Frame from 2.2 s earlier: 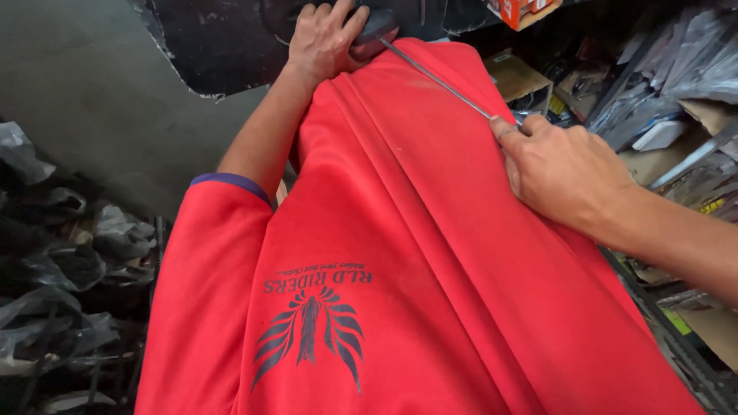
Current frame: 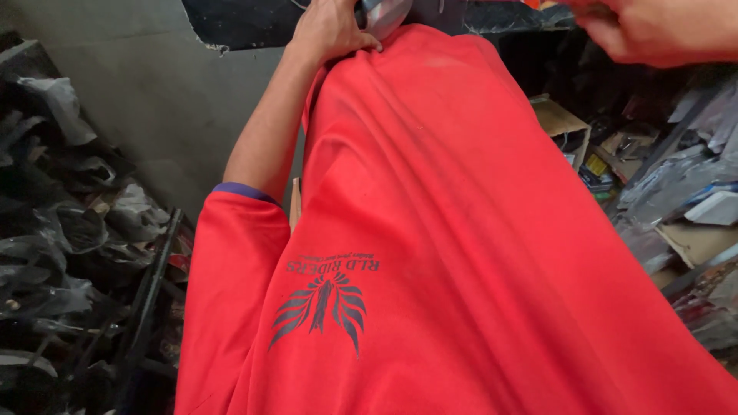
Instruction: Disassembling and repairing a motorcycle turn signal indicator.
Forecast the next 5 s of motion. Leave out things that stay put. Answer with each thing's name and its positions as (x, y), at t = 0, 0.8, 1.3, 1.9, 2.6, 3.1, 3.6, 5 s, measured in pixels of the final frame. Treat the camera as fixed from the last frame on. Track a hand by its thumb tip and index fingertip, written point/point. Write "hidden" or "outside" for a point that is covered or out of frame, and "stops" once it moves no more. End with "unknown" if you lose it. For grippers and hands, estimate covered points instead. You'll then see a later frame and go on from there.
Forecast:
long screwdriver with orange handle: hidden (523, 5) (505, 51) (480, 43) (483, 7) outside (477, 11) (458, 18)
left hand: (377, 47)/outside (379, 52)/(357, 15) unknown
right hand: (572, 27)/(545, 7) (584, 30)/(559, 8) (550, 90)/(537, 58) (518, 91)/(509, 61) (528, 39)/(516, 11) (570, 7)/outside (535, 45)/(514, 15) (505, 59)/(489, 25)

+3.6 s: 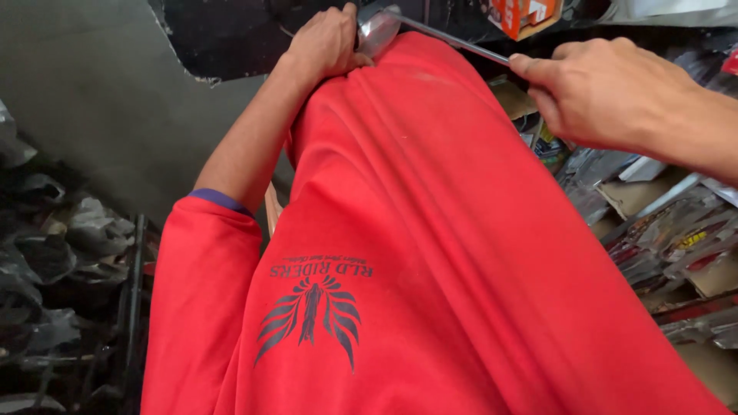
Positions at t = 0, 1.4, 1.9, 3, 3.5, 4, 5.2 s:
black turn signal indicator with clear lens: (377, 30) (378, 33) (365, 6) (388, 52) (424, 82) (461, 122) (498, 156)
long screwdriver with orange handle: (484, 53) (470, 61) (462, 73) (478, 206) (465, 209) (595, 154) (613, 97)
left hand: (369, 62)/(347, 19) (372, 65)/(346, 26) (376, 48)/(334, 5) (380, 111)/outside (420, 139)/(412, 8) (476, 181)/(471, 91) (517, 202)/(520, 105)
right hand: (541, 88)/(518, 56) (517, 102)/(498, 68) (502, 140)/(491, 94) (520, 272)/(521, 233) (503, 278)/(501, 243) (538, 227)/(564, 190) (466, 196)/(550, 141)

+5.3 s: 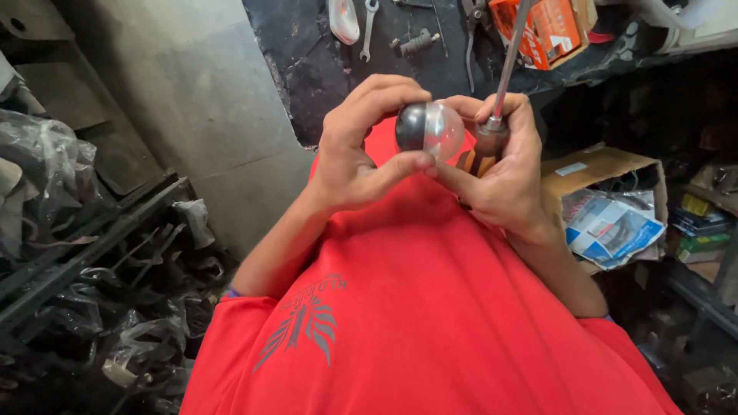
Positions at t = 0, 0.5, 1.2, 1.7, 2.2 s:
black turn signal indicator with clear lens: (428, 130) (443, 149) (475, 130) (491, 97) (458, 122)
long screwdriver with orange handle: (505, 78) (490, 75) (482, 64) (469, 36) (501, 41)
left hand: (430, 156)/(418, 97) (471, 156)/(448, 115) (495, 137)/(463, 79) (509, 99)/(473, 42) (477, 133)/(460, 70)
right hand: (427, 167)/(477, 120) (440, 148)/(467, 125) (474, 105)/(478, 112) (490, 84)/(481, 88) (468, 157)/(463, 102)

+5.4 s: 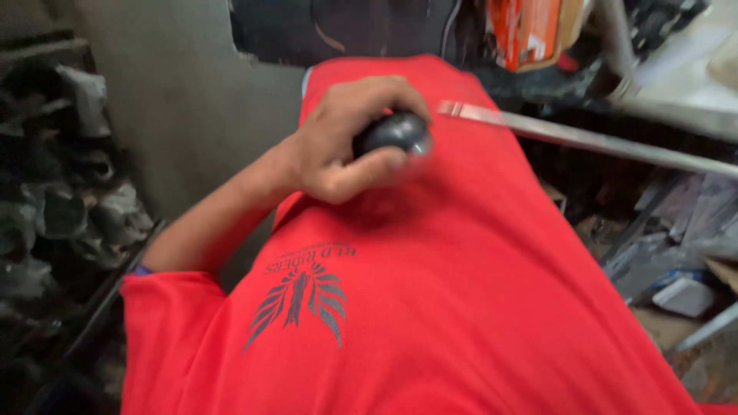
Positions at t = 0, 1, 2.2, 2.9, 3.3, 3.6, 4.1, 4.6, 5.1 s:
black turn signal indicator with clear lens: (394, 138) (383, 28) (386, 35) (389, 39) (376, 5) (376, 11) (380, 16) (381, 19) (381, 22)
long screwdriver with orange handle: (646, 152) (486, 60) (477, 54) (466, 62) (463, 49) (458, 55) (466, 59) (462, 59) (458, 33)
left hand: (396, 164)/(410, 128) (388, 34)/(379, 18) (388, 45)/(384, 25) (390, 46)/(383, 25) (382, 19)/outside (385, 23)/(375, 0) (386, 27)/(379, 4) (389, 32)/(379, 10) (388, 35)/(378, 13)
right hand: (682, 219)/(681, 184) (521, 107)/(523, 79) (522, 89)/(513, 65) (496, 99)/(490, 72) (496, 91)/(495, 65) (492, 94)/(489, 71) (499, 98)/(492, 74) (496, 96)/(492, 74) (498, 74)/(488, 43)

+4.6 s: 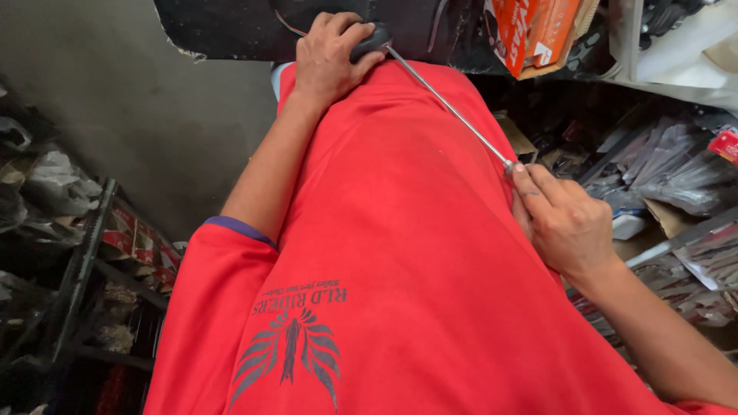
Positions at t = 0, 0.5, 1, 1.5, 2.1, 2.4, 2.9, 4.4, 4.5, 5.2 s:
black turn signal indicator with clear lens: (371, 40) (370, 41) (371, 42) (372, 47) (357, 33) (351, 16) (363, 32) (368, 40) stops
long screwdriver with orange handle: (480, 138) (481, 125) (489, 78) (466, 123) (502, 141) (483, 146) (472, 138) (477, 123) (475, 130) (477, 119)
left hand: (380, 56)/(368, 30) (378, 56)/(366, 32) (380, 58)/(369, 36) (382, 65)/(373, 38) (352, 27)/(349, 20) (355, 30)/outside (369, 50)/(358, 9) (372, 63)/(367, 18) stops
right hand: (517, 190)/(515, 166) (526, 187)/(516, 146) (557, 130)/(541, 89) (499, 168)/(498, 144) (512, 196)/(526, 169) (506, 199)/(514, 173) (502, 183)/(500, 163) (513, 175)/(511, 152) (517, 177)/(511, 151) (511, 150)/(513, 137)

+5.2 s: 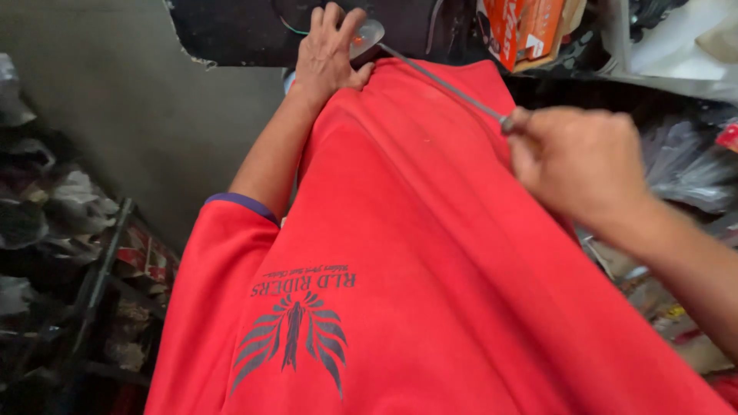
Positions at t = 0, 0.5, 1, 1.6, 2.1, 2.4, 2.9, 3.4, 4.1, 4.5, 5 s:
black turn signal indicator with clear lens: (364, 38) (354, 16) (428, 65) (474, 103) (401, 14) (413, 10) outside (437, 97) (448, 110) (449, 133) (457, 145)
long screwdriver with orange handle: (475, 104) (497, 104) (550, 47) (679, 181) (579, 268) (625, 309) (600, 46) outside (629, 49) stops
thin metal rod: hidden hidden outside outside outside outside outside (531, 3) (616, 88) (639, 195) (601, 221)
left hand: (370, 65)/(362, 17) (369, 40)/(319, 13) (437, 115)/(410, 62) (475, 172)/(460, 89) (411, 85)/outside (366, 65)/outside (369, 48)/(334, 4) (436, 154)/(420, 36) (441, 168)/(437, 52) (435, 182)/(449, 73) (435, 183)/(460, 89)
right hand: (512, 134)/(514, 120) (527, 132)/(536, 112) (533, 99)/(546, 67) (587, 199)/(599, 159) (558, 287)/(561, 249) (567, 308)/(585, 270) (548, 85)/(564, 48) outside (615, 83)/(608, 60) (619, 199)/(613, 167) (584, 206)/(621, 213)

